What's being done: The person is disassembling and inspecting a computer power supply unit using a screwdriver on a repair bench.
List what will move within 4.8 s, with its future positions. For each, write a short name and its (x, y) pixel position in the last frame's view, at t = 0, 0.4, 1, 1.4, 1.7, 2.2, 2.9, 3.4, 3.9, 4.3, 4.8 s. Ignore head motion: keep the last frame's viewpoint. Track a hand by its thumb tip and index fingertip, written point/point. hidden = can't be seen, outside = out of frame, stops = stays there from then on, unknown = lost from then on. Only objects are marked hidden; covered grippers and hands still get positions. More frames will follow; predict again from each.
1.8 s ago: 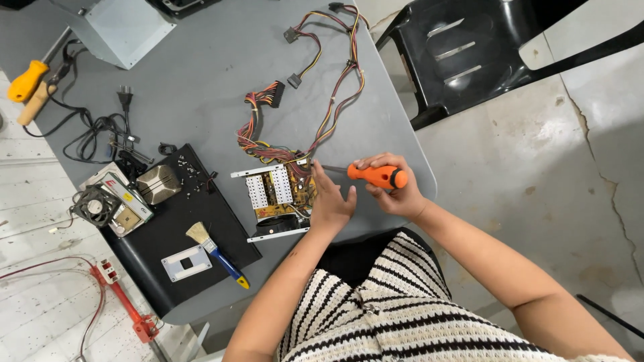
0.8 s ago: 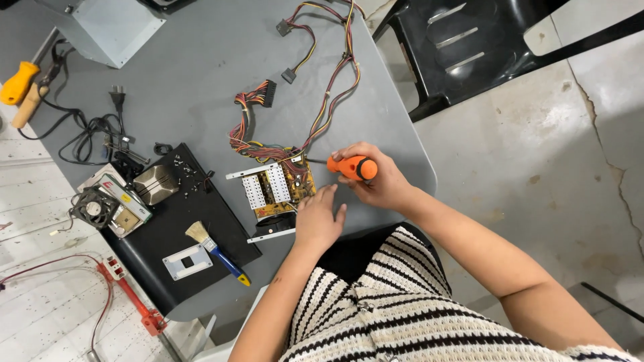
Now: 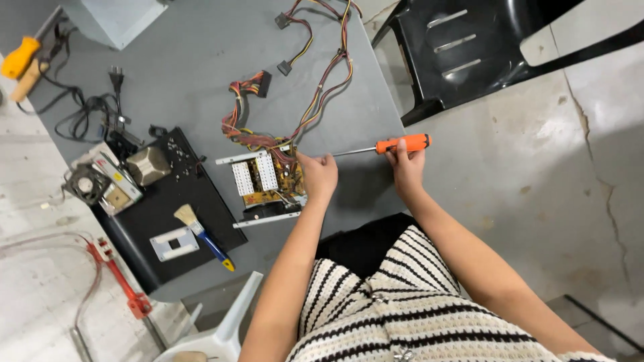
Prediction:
orange-handled screwdriver: (386, 147) (386, 143) (387, 145) (387, 147) (386, 148) (370, 145) (344, 133) stops
left hand: (331, 158)/(297, 155) (329, 159)/(297, 153) (329, 149)/(322, 138) (321, 141)/(321, 136) (315, 118)/(317, 120) (362, 183)/(357, 180) (330, 189)/(327, 167) (288, 186)/(230, 160) (279, 182)/(227, 160) stops
right hand: (401, 139)/(409, 135) (401, 135)/(407, 131) (401, 136)/(407, 131) (401, 137)/(408, 129) (399, 138)/(407, 129) (391, 135)/(409, 134) (332, 186)/(334, 183) (313, 159)/(316, 153) (298, 153)/(304, 138) (306, 144)/(313, 143) (300, 152)/(303, 149)

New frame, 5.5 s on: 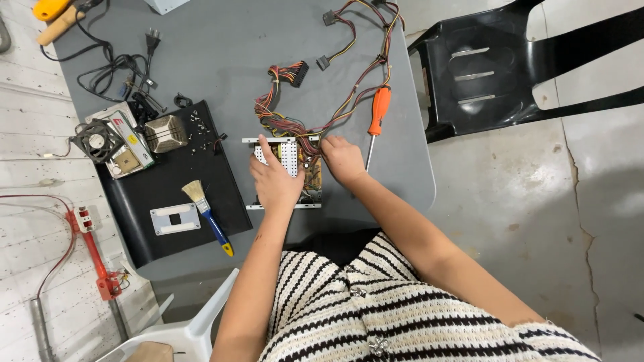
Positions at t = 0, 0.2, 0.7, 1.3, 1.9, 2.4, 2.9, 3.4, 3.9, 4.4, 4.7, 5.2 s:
orange-handled screwdriver: (374, 131) (374, 131) (374, 131) (374, 131) (374, 131) (374, 131) (381, 142) (391, 166) (367, 175) (364, 174) (361, 175) (357, 176)
multicolored power supply wire bundle: (279, 123) (279, 123) (279, 123) (279, 123) (279, 123) (279, 123) (279, 123) (289, 118) stops
left hand: (300, 168)/(256, 137) (300, 169)/(257, 137) (300, 168)/(257, 137) (300, 168)/(257, 138) (300, 168)/(257, 137) (300, 169)/(257, 138) (306, 169)/(262, 134) (320, 147)/(305, 115) (321, 147)/(299, 111) stops
right hand: (322, 148)/(327, 150) (324, 147)/(327, 149) (331, 156)/(324, 149) (330, 152)/(322, 147) (333, 156)/(322, 150) (349, 143)/(340, 141) (382, 133)/(393, 116) (389, 172)/(418, 160) (361, 179)/(382, 171) (356, 177)/(377, 170) (353, 178)/(374, 170) (350, 181)/(369, 171)

